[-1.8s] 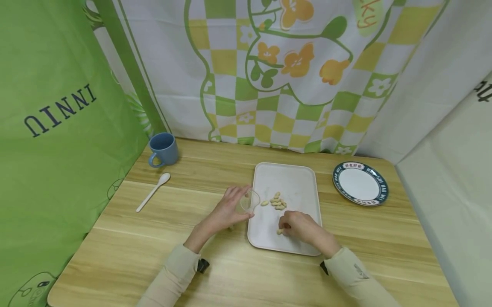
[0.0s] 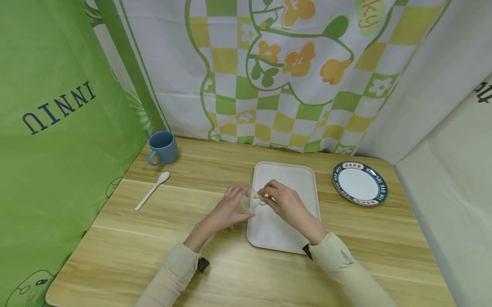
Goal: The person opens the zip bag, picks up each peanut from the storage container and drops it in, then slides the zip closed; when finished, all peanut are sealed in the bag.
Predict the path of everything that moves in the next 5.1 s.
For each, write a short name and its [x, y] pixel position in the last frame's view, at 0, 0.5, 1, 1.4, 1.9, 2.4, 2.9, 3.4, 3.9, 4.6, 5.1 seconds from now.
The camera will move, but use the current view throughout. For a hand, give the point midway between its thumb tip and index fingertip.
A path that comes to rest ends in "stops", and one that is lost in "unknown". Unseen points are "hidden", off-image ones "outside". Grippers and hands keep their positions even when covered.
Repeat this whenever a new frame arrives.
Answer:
peanut in shell: [283, 203] [283, 203] [283, 203] [283, 203] [283, 203] [283, 202] [284, 201] [284, 197] [275, 188] [261, 193] [253, 199]
right hand: [263, 197] [259, 200] [261, 197] [282, 186] [287, 198] [286, 199] [288, 200] [288, 195] [280, 188] [267, 192] [259, 198]

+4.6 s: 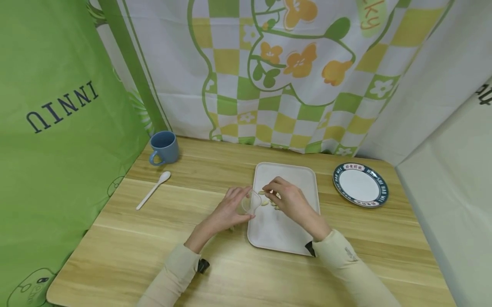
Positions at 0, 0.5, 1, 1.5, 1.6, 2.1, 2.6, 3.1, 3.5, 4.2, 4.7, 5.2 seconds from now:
peanut in shell: [262, 193] [254, 199] hidden hidden hidden hidden hidden hidden hidden hidden hidden hidden
peanut in shell: [277, 195] [277, 195] [277, 195] [277, 195] [277, 195] [277, 196] [278, 195] [274, 191] [270, 188] [257, 196] [252, 200] hidden
right hand: [268, 193] [260, 198] [257, 201] [281, 188] [283, 190] [279, 195] [282, 195] [279, 191] [274, 189] [264, 195] [258, 200] [258, 197]

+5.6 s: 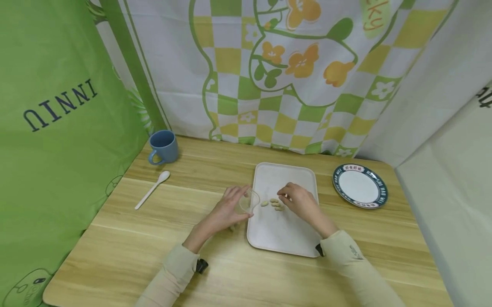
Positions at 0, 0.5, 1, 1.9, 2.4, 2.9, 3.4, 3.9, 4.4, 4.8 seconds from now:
peanut in shell: [279, 209] [279, 209] [278, 209] [264, 194] [254, 198] hidden hidden hidden hidden hidden
right hand: [282, 196] [283, 209] [282, 210] [270, 196] [262, 199] [258, 203] [264, 193] [278, 200] [268, 203] [267, 204]

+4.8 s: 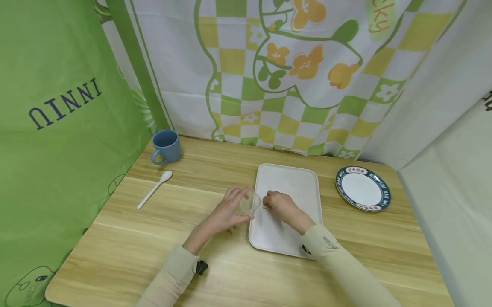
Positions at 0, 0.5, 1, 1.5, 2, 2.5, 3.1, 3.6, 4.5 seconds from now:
peanut in shell: [266, 205] [269, 201] [268, 188] [256, 197] hidden hidden hidden hidden hidden
right hand: [269, 205] [272, 200] [271, 190] [261, 198] [255, 202] [267, 191] [284, 205] [282, 207] [280, 198]

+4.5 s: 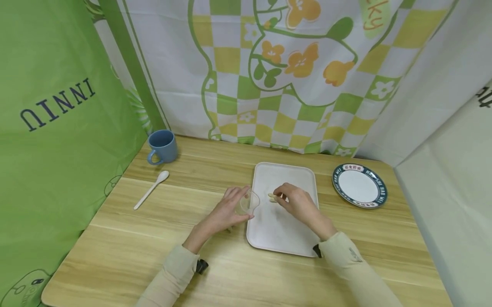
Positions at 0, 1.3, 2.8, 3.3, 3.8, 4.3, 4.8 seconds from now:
peanut in shell: [271, 195] [250, 200] hidden hidden hidden hidden hidden
peanut in shell: [273, 200] hidden [274, 201] [274, 196] [269, 191] [259, 194] [252, 200]
right hand: [277, 197] [257, 201] [278, 201] [279, 196] [274, 191] [266, 194] [259, 199]

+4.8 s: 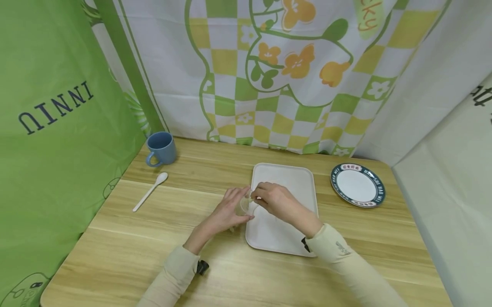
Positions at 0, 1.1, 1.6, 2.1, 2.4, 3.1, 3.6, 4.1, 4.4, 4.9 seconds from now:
left hand: [255, 201] [254, 200] [247, 193] [241, 190] [234, 187] [232, 191] [243, 195] [248, 198] stops

